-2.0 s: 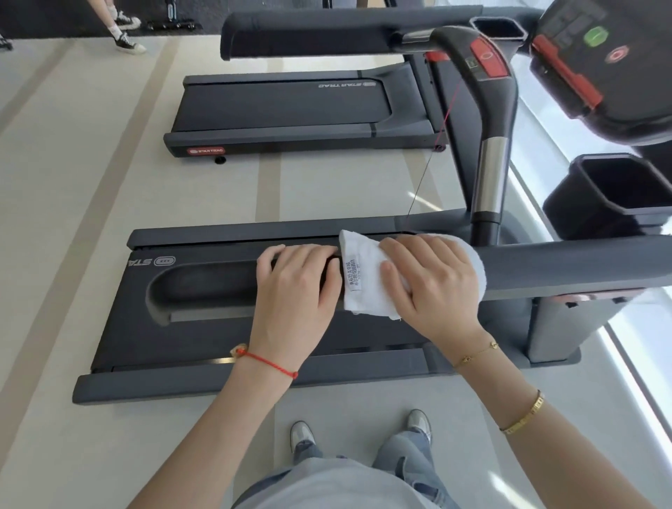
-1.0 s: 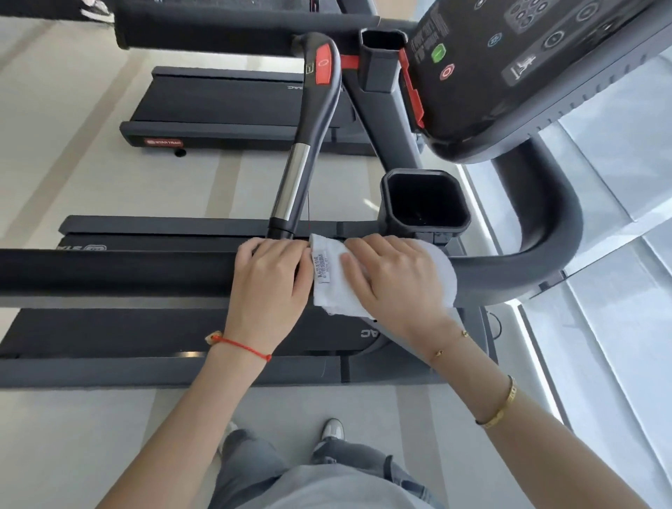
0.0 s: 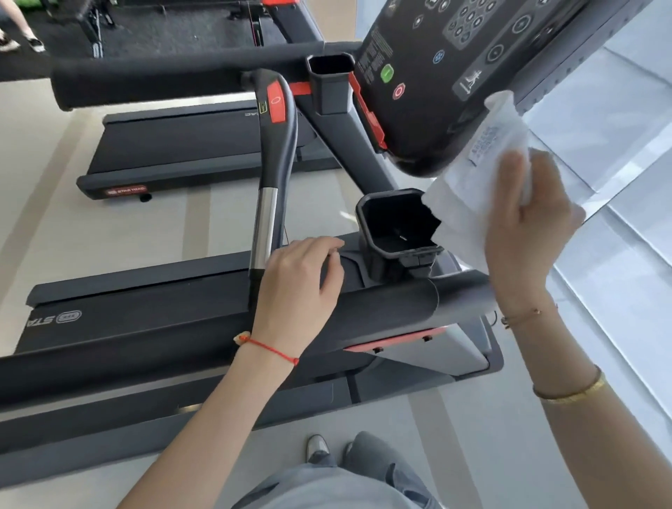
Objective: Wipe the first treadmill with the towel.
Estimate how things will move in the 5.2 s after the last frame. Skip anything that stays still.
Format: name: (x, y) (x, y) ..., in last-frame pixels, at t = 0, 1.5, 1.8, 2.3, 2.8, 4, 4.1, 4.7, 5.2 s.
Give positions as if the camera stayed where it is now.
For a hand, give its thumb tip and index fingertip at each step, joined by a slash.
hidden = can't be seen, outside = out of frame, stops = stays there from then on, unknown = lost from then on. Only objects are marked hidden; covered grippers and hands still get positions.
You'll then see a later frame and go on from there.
white towel: (481, 184) (394, 212) (410, 217) (422, 225) (427, 228) (406, 219) (396, 219) (424, 228) (428, 233)
left hand: (332, 255)/(340, 247) (369, 219)/(363, 213) (368, 218)/(363, 204) (369, 220)/(365, 205) (368, 219)/(366, 205) (370, 218)/(362, 202) (369, 219)/(361, 202) (370, 219)/(364, 203) (368, 219)/(358, 195)
right hand: (529, 150)/(510, 185) (383, 206)/(358, 185) (409, 217)/(385, 180) (420, 219)/(407, 180) (421, 228)/(442, 222) (401, 204)/(378, 187) (393, 207)/(374, 193) (424, 223)/(419, 187) (422, 226)/(437, 227)

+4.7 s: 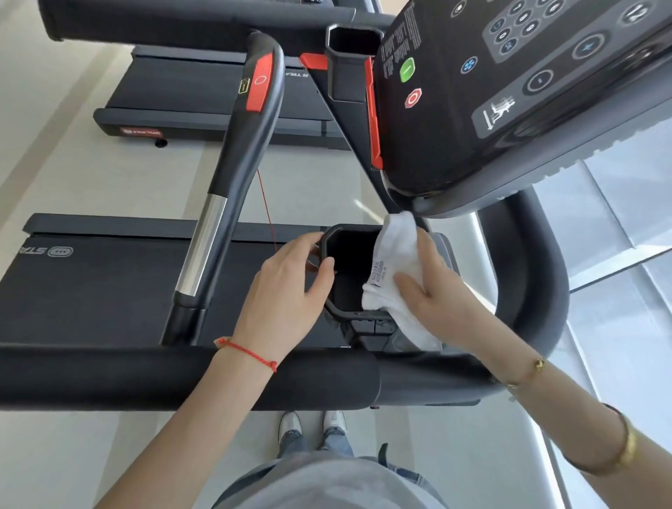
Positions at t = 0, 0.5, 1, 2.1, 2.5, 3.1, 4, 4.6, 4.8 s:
white towel: (399, 278) (401, 287) (399, 282) (395, 270) (399, 268) (407, 330) (388, 323) (392, 300) (393, 275)
left hand: (329, 258)/(331, 235) (328, 258)/(326, 223) (329, 258)/(329, 224) (331, 259)/(331, 233) (331, 259)/(329, 233) (318, 254)/(326, 232) (312, 255)/(322, 232) (318, 255)/(326, 230) (318, 256)/(327, 232)
right hand: (400, 273)/(405, 227) (397, 276)/(412, 283) (396, 264)/(403, 247) (390, 256)/(385, 214) (393, 245)/(395, 232) (401, 323)/(375, 278) (360, 325)/(371, 303) (388, 287)/(422, 245) (392, 260)/(413, 236)

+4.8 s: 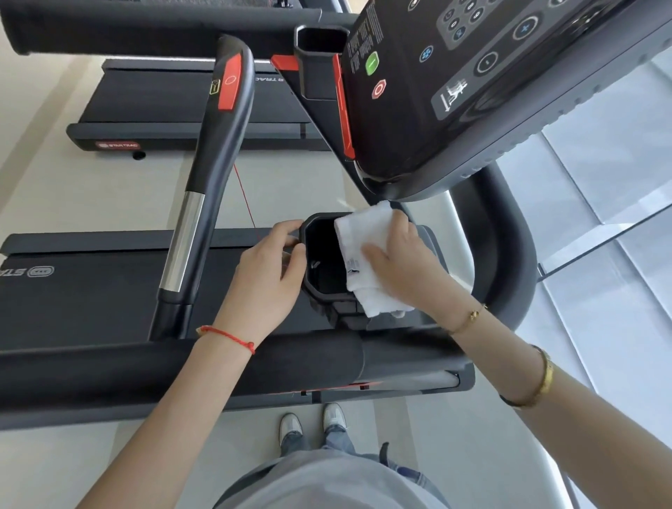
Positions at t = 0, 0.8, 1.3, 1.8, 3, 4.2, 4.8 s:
white towel: (373, 259) (361, 255) (360, 252) (358, 250) (360, 250) (379, 271) (377, 272)
left hand: (298, 244)/(306, 221) (301, 246)/(308, 224) (301, 246)/(306, 221) (310, 248)/(306, 217) stops
right hand: (370, 244)/(390, 220) (352, 241)/(337, 193) (359, 240)/(336, 196) (357, 235)/(329, 198) (337, 228)/(319, 205) (377, 258)/(382, 201) (374, 242)/(391, 241)

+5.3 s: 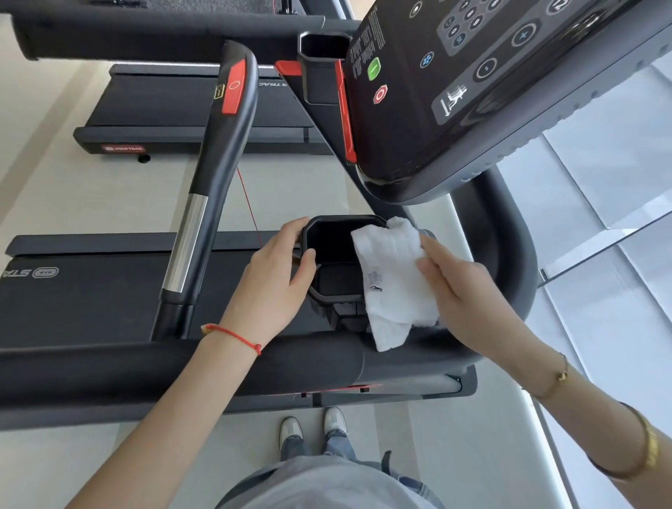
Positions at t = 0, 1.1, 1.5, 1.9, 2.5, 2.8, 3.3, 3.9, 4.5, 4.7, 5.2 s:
white towel: (395, 279) (367, 302) (361, 291) (383, 298) (381, 266) (385, 278) (356, 253) (367, 256) (364, 258) (372, 261) (376, 266)
right hand: (420, 259)/(404, 242) (339, 299)/(355, 298) (314, 293)/(342, 295) (372, 293)/(361, 264) (378, 236)/(386, 232) (375, 267)/(387, 238) (349, 245)/(332, 204) (364, 245)/(353, 205) (364, 248)/(350, 201) (375, 258)/(383, 207) (373, 257)/(385, 247)

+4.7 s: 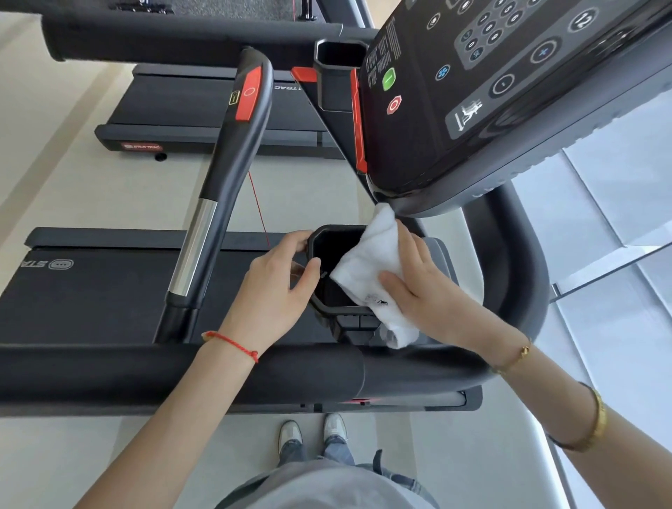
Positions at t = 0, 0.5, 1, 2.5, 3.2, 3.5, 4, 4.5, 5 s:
white towel: (378, 273) (382, 279) (373, 271) (379, 277) (350, 258) (382, 280) (387, 287) (367, 319) (379, 315)
right hand: (382, 270)/(391, 219) (379, 269)/(392, 259) (366, 247)/(371, 214) (375, 257)/(388, 248) (333, 241)/(337, 214) (374, 269)/(393, 240) (388, 273)/(406, 280) (346, 323)/(350, 293) (361, 319)/(375, 303)

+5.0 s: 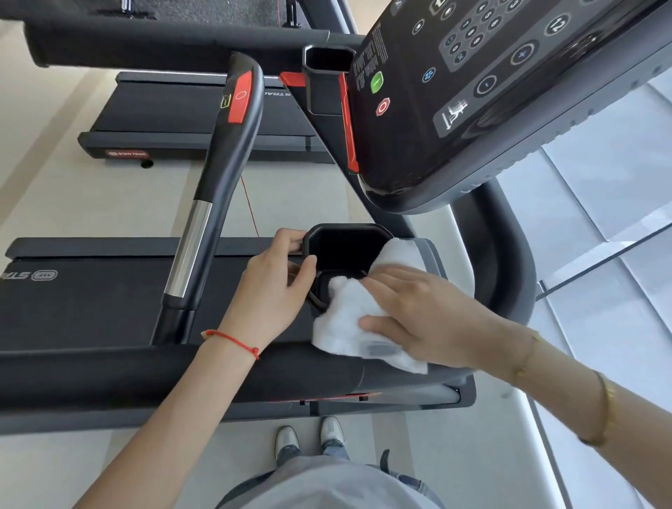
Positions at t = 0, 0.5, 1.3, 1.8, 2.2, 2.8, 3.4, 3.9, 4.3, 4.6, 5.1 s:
white towel: (376, 310) (385, 318) (379, 269) (347, 258) (365, 264) (382, 280) (389, 309) (357, 311) (362, 305) (362, 313) (343, 341)
left hand: (312, 257)/(308, 236) (313, 258)/(309, 236) (313, 259)/(309, 236) (312, 259)/(308, 234) (313, 259)/(309, 236) (312, 258)/(308, 237) (312, 259)/(307, 235) (311, 257)/(308, 236) (310, 256)/(308, 236) (294, 262)/(296, 239) (199, 329)/(211, 311)
right hand: (359, 314)/(372, 299) (375, 322)/(376, 296) (371, 254)/(376, 240) (335, 236)/(333, 220) (366, 252)/(356, 212) (382, 270)/(399, 278) (389, 298)/(370, 298) (336, 308)/(362, 305) (321, 297)/(358, 303) (345, 309)/(355, 310) (299, 370)/(298, 320)

